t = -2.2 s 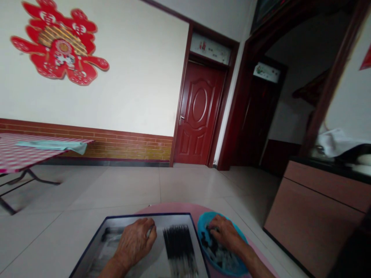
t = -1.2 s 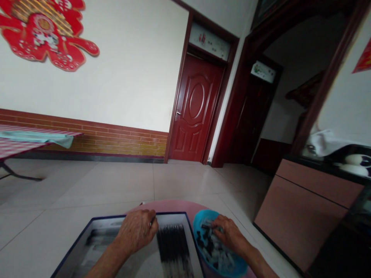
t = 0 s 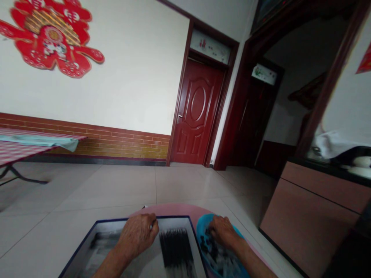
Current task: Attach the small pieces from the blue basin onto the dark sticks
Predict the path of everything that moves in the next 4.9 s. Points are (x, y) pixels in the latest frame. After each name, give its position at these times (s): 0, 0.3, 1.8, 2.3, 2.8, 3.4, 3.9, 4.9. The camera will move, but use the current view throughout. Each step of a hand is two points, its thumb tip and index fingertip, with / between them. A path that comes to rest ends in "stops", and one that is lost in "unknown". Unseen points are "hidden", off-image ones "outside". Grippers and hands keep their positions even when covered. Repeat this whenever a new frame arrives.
clear pen barrel with dark refill: (151, 226) (152, 226) (154, 216) (152, 216) (152, 215) (155, 216) (157, 217) (156, 218)
small dark pen tip piece: hidden (209, 230) (157, 213) (156, 214) (156, 214) (158, 215) (160, 216) (159, 218)
left hand: (155, 221)/(153, 227) (155, 220)/(153, 226) (152, 220)/(159, 212) (150, 217)/(154, 216) (151, 215)/(155, 216) (152, 217)/(156, 218) stops
right hand: (216, 231)/(211, 231) (216, 233)/(211, 232) (159, 211)/(158, 210) (158, 213)/(156, 211) (158, 216)/(155, 213) (162, 212)/(160, 219) (162, 210)/(159, 221) (161, 211)/(158, 223)

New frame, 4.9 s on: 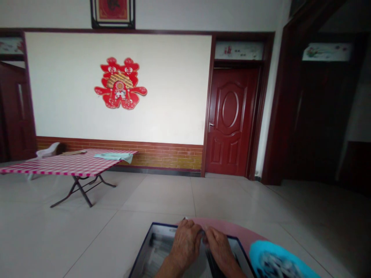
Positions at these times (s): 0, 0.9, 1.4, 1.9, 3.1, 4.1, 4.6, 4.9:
clear pen barrel with dark refill: (201, 232) (201, 232) (201, 232) (196, 217) hidden hidden hidden hidden
small dark pen tip piece: (204, 232) (204, 232) (204, 232) (209, 225) hidden hidden hidden hidden
translucent pen cap: hidden hidden hidden hidden (282, 262) (207, 217) (207, 224) (210, 222)
left hand: (198, 233)/(202, 233) (198, 233)/(203, 234) (199, 233)/(202, 236) (192, 216)/(194, 222) (200, 234)/(205, 224) (198, 229)/(204, 219) stops
right hand: (206, 226)/(203, 238) (206, 225)/(204, 239) (205, 225)/(203, 241) (211, 220)/(207, 232) (288, 268)/(282, 269) (207, 220)/(206, 213) (206, 224)/(206, 223) (211, 221)/(210, 215)

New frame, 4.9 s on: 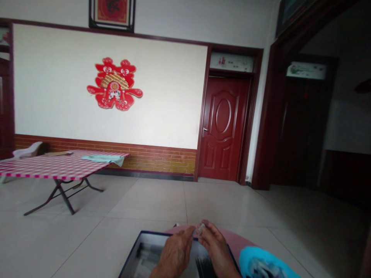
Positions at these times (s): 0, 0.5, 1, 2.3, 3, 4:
translucent pen cap: (201, 229) (200, 229) (198, 231) (197, 233) (195, 234) (197, 237)
right hand: (203, 227)/(202, 221) (203, 226)/(201, 223) (200, 228)/(198, 223) (201, 227)/(196, 224) (200, 228)/(195, 227) (198, 230)/(196, 232)

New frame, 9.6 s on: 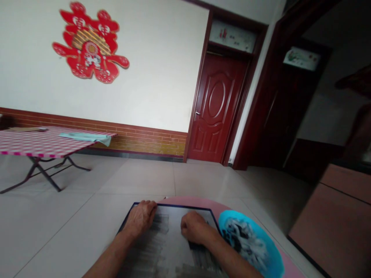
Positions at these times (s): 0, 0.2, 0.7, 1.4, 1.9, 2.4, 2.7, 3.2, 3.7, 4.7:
clear pen barrel: hidden hidden hidden (177, 210) (171, 208) (171, 207) (169, 203) (173, 207) stops
thin dark pen refill: hidden hidden hidden hidden (185, 226) (185, 223) (185, 210) (191, 198) (183, 203) (178, 205)
left hand: (153, 209)/(154, 211) (153, 208)/(154, 210) (153, 208)/(155, 209) (179, 211)/(182, 211) (171, 209)/(171, 208) (171, 210)/(173, 203) (169, 206)/(172, 203) (173, 210)/(176, 211) (175, 210)/(178, 210) (171, 211)/(179, 201)
right hand: (186, 233)/(182, 233) (186, 258)/(177, 260) (192, 266)/(184, 268) (183, 201)/(180, 203) (189, 226)/(188, 224) (189, 222)/(187, 224) (184, 205)/(181, 204) (187, 199)/(184, 202) (179, 206)/(177, 203) (180, 205)/(175, 206)

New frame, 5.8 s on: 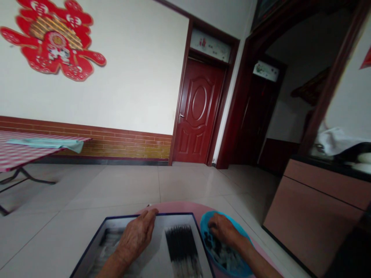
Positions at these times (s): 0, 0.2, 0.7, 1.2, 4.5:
left hand: (153, 219)/(157, 212) (153, 219)/(157, 210) (153, 219)/(157, 211) (153, 221)/(159, 213) (161, 211)/(163, 206)
right hand: (216, 230)/(211, 232) (217, 231)/(213, 234) (211, 232)/(207, 234) (211, 231)/(210, 237) (166, 205)/(163, 205)

